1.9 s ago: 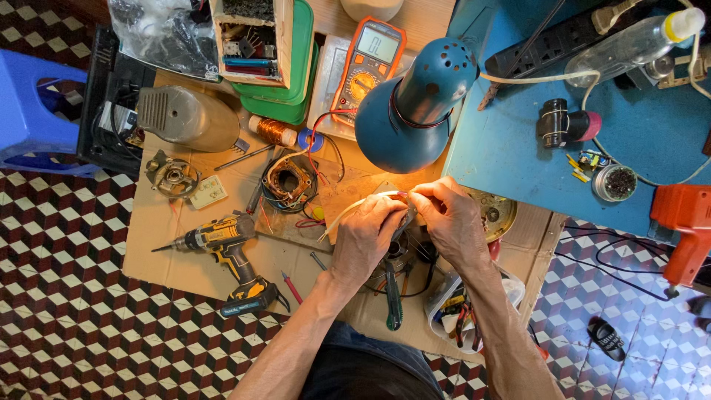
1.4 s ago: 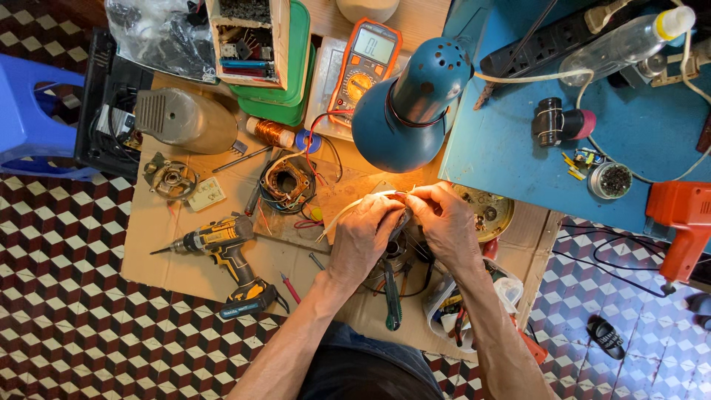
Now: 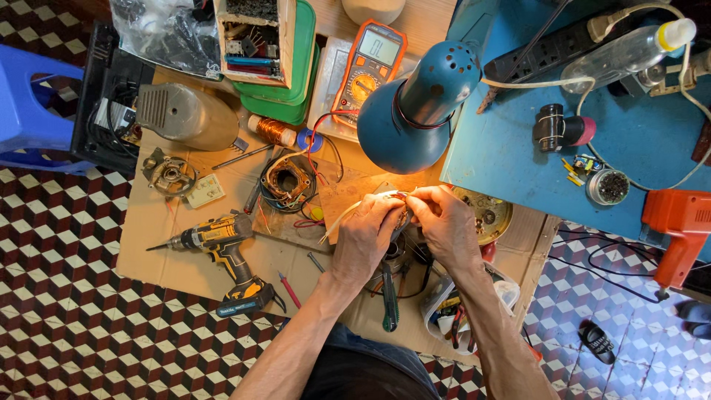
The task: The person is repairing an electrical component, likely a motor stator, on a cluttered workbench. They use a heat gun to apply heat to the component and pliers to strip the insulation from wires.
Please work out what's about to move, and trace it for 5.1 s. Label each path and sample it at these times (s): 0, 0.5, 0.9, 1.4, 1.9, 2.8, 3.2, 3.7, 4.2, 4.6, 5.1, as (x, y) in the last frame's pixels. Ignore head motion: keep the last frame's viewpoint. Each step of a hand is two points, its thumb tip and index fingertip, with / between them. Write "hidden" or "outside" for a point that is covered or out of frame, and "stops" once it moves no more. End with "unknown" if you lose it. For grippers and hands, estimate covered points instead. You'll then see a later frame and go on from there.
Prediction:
left hand: (397, 214)/(397, 202) (398, 205)/(395, 196) (399, 202)/(394, 195) (397, 202)/(394, 193) (398, 201)/(394, 191) (398, 197)/(395, 188) (398, 197)/(395, 187) (401, 197)/(397, 188) stops
right hand: (411, 199)/(411, 198) (415, 199)/(410, 196) (415, 200)/(410, 196) (412, 199)/(409, 196) (412, 199)/(411, 193) (415, 196)/(414, 190) (419, 198)/(417, 192) (425, 195)/(420, 192) (429, 193)/(420, 193) (431, 193)/(419, 190) (420, 196)/(416, 194)

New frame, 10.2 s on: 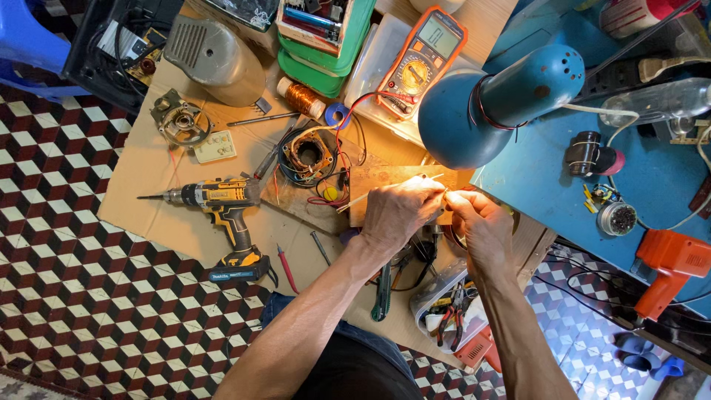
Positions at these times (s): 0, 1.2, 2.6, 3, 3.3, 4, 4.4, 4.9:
right hand: (453, 199)/(448, 198) (456, 201)/(458, 192) (452, 198)/(457, 191) (455, 194)/(455, 198) (463, 200)/(467, 186) (454, 198)/(454, 187) (456, 196)/(454, 193) (456, 201)/(460, 193)

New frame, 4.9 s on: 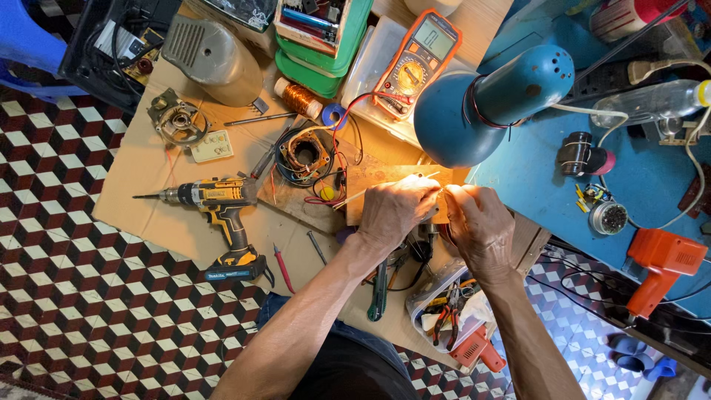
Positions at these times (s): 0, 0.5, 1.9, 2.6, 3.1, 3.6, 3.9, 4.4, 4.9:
orange soldering gun: (664, 260) (664, 260) (664, 260) (664, 260) (664, 260) (664, 260) (664, 260) (660, 283) outside
copper-wound motor stator with cream leads: hidden hidden hidden hidden hidden (434, 194) (401, 224) stops
left hand: (436, 196)/(430, 188) (435, 198)/(432, 187) (437, 195)/(432, 187) (436, 194)/(432, 189) (435, 196)/(431, 188) (451, 212)/(454, 190) (373, 279)/(377, 260) (270, 335)/(277, 319) (324, 313)/(321, 303)
right hand: (450, 199)/(453, 190) (446, 195)/(454, 187) (454, 188)/(448, 196) (447, 195)/(455, 187) (486, 211)/(477, 205) (503, 318)/(495, 309) (646, 369)/(647, 358) (628, 302)/(663, 304) (616, 361)/(620, 360)

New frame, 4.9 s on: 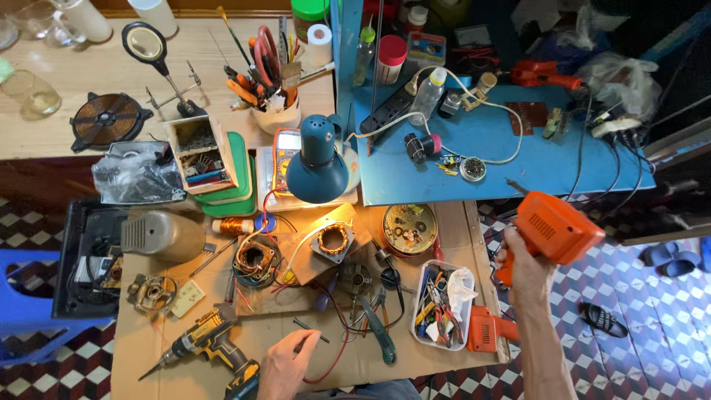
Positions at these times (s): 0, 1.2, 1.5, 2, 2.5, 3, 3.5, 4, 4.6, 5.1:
orange soldering gun: (552, 231) (583, 263) (522, 252) (457, 208) (447, 209) (442, 215) (472, 229) (416, 286) (404, 276) (411, 289)
small round solder tin: (472, 170) (439, 181) (428, 184) (397, 179) (392, 178) stops
left hand: (314, 337)/(312, 333) (507, 170)/(514, 159) (433, 194)/(432, 164) (404, 192)/(392, 165) (402, 192)/(390, 166) (401, 193)/(391, 167) (408, 211)/(387, 172) (324, 237)/(309, 218) (343, 226)/(336, 215) (343, 224)/(341, 212)
right hand: (510, 230)/(516, 228) (521, 262)/(521, 258) (487, 261)/(485, 254) (428, 218)/(427, 224) (419, 221)/(421, 231) (421, 239)/(414, 223) (436, 233)/(442, 232) (388, 289)/(393, 288) (376, 284)/(379, 282) (400, 312)/(409, 296)

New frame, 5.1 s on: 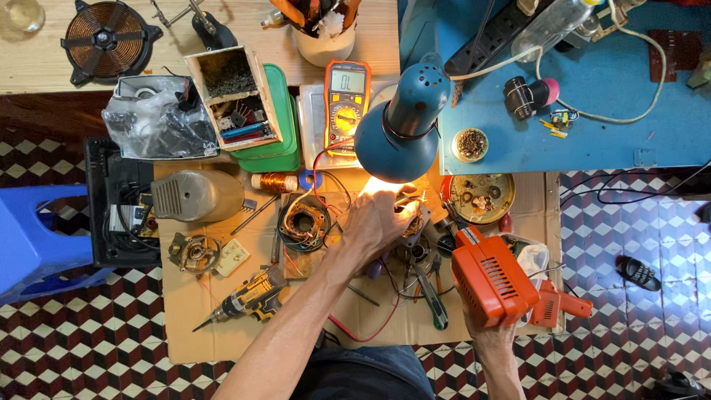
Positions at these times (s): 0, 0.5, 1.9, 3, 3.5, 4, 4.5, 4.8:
orange soldering gun: (491, 280) (531, 224) (532, 215) (535, 213) (536, 214) (527, 208) stops
left hand: (419, 208)/(412, 189) (420, 212)/(396, 207) (413, 206)/(403, 179) (409, 208)/(400, 180) (409, 209)/(403, 179) (409, 210)/(400, 182) stops
right hand: (467, 294)/(482, 281) (489, 218)/(489, 222) (490, 210)/(491, 212) (496, 205)/(498, 203) (496, 207)/(497, 204) (483, 208)/(488, 207) (480, 203)/(484, 201) (482, 204)/(485, 201)

